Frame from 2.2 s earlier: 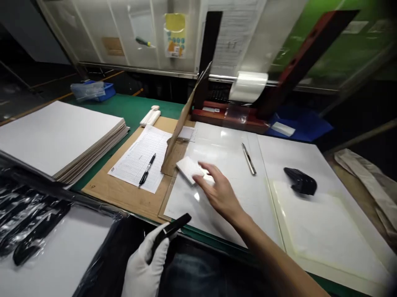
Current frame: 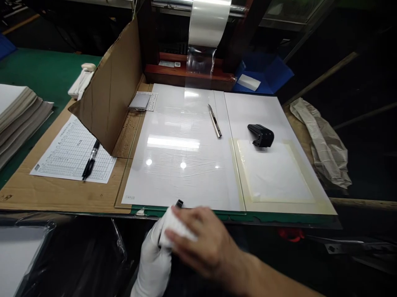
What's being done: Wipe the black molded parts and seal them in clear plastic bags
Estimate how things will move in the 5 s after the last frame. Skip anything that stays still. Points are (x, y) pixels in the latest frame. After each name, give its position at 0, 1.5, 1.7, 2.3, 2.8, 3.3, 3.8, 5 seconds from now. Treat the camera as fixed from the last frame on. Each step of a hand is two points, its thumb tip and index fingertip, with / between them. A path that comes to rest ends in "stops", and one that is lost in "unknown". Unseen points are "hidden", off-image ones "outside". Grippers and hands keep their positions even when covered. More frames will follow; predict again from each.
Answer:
white sponge pad: (176, 229) (167, 211) (185, 194) (180, 203) (203, 198) (191, 227) (196, 217) (184, 207)
black curved molded part: (178, 205) hidden (162, 216) (166, 221) (168, 212) (175, 235) (173, 224) (164, 237)
left hand: (171, 230)/(171, 214) (141, 206)/(163, 197) (140, 204)/(163, 193) (155, 207)/(168, 197) (159, 210)/(168, 199) (172, 222)/(172, 204) (164, 208)/(171, 200) (167, 216)/(173, 246)
right hand: (182, 231)/(174, 217) (176, 225)/(166, 211) (183, 219)/(171, 208) (188, 214)/(178, 197) (202, 207)/(195, 187) (200, 235)/(181, 215) (197, 225)/(182, 204) (190, 218)/(176, 204)

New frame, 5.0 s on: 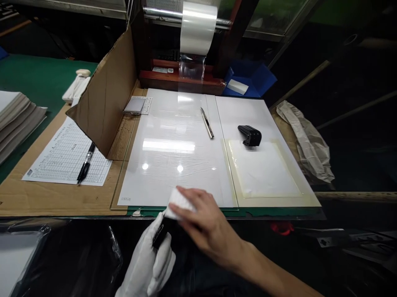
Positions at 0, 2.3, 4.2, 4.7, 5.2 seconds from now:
white sponge pad: (179, 204) (159, 203) (137, 138) stops
black curved molded part: (161, 233) (154, 235) outside (288, 204) (183, 178)
left hand: (163, 214)/(169, 242) (164, 220)/(163, 210) outside unknown
right hand: (185, 214)/(171, 201) (164, 220)/(151, 205) unknown

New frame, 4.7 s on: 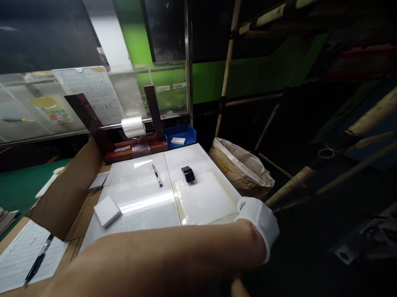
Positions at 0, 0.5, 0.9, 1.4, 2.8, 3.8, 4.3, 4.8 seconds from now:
black curved molded part: (194, 225) (128, 235) (83, 251) (92, 256) (141, 209) stops
black curved molded part: (186, 175) (186, 175) (186, 175) (186, 175) (186, 175) (185, 175) (142, 239) outside
clear plastic bag strip on a roll: (140, 148) (140, 148) (140, 148) (141, 151) (140, 173) (143, 176) stops

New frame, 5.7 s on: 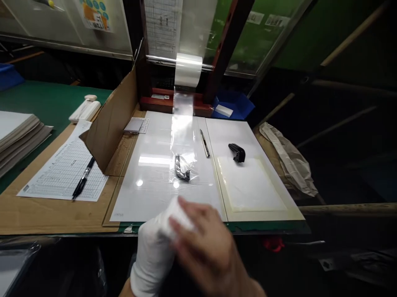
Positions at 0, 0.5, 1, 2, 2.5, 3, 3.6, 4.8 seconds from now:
white sponge pad: (179, 216) (167, 247) (173, 222) (184, 203) (189, 203) (168, 222) (176, 221) (181, 231)
black curved molded part: (158, 224) (173, 217) (160, 247) (163, 236) (163, 235) (164, 236) (165, 238) (174, 242)
right hand: (179, 236)/(169, 218) (180, 241)/(170, 225) (173, 239)/(163, 228) (178, 228)/(169, 217) (185, 216)/(175, 204) (174, 234)/(161, 224) (184, 227)/(173, 213) (190, 228)/(178, 217)

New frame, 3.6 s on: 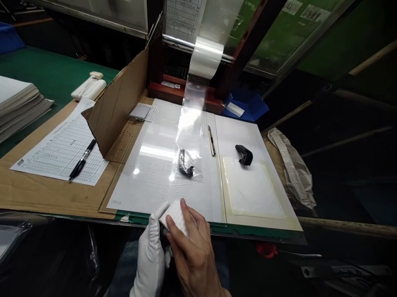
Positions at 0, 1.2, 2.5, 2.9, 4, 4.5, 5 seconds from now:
white sponge pad: (175, 218) (181, 232) (181, 219) (191, 212) (164, 233) (163, 213) (155, 204)
black curved molded part: (164, 235) (175, 242) (159, 240) (160, 238) (146, 243) (142, 236) (144, 237)
left hand: (158, 214)/(169, 207) (171, 218)/(172, 210) (165, 219)/(162, 248) (164, 219)/(167, 250) (169, 237)/(167, 226) (162, 232)/(163, 217) (158, 230)/(160, 219)
right hand: (184, 226)/(175, 210) (193, 230)/(179, 215) (184, 225)/(173, 211) (187, 226)/(177, 209) (166, 257)/(150, 240) (161, 243)/(144, 227) (158, 232)/(145, 213)

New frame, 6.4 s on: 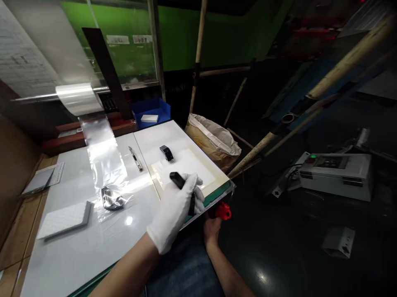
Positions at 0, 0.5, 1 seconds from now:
black curved molded part: (181, 185) (264, 176) (247, 171)
left hand: (197, 171)/(201, 182) (265, 180)/(268, 183) (258, 176)/(248, 169)

